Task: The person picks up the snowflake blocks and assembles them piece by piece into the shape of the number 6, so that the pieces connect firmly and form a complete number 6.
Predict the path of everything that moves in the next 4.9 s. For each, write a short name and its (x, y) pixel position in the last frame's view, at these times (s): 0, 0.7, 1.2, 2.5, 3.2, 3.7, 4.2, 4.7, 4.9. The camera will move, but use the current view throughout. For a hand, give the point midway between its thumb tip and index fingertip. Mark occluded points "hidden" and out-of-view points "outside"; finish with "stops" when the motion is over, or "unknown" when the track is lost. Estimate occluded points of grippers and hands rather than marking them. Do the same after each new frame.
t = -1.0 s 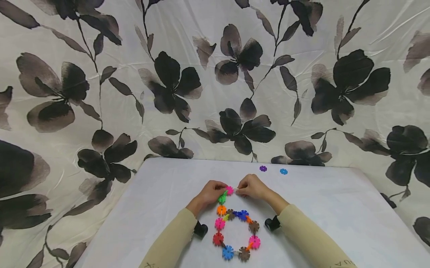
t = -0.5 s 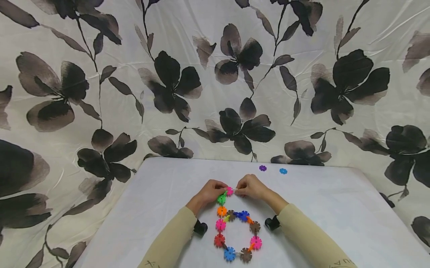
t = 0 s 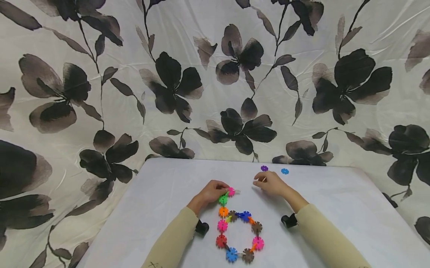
purple snowflake block: (264, 168) (265, 169) (264, 170) (258, 183) (246, 191) (244, 193) (242, 192) stops
right hand: (247, 181) (258, 167) (259, 169) (251, 181) (241, 189) (239, 189) (237, 189) stops

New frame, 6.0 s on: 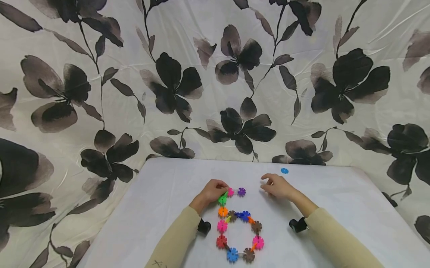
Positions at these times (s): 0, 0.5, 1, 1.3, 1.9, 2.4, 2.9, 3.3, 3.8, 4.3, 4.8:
light blue snowflake block: (284, 170) (284, 171) (285, 170) (284, 171) (284, 174) (273, 179) (260, 187) (252, 191) (248, 192) stops
right hand: (254, 182) (276, 169) (279, 169) (279, 170) (278, 174) (268, 179) (255, 187) (248, 192) (244, 193) stops

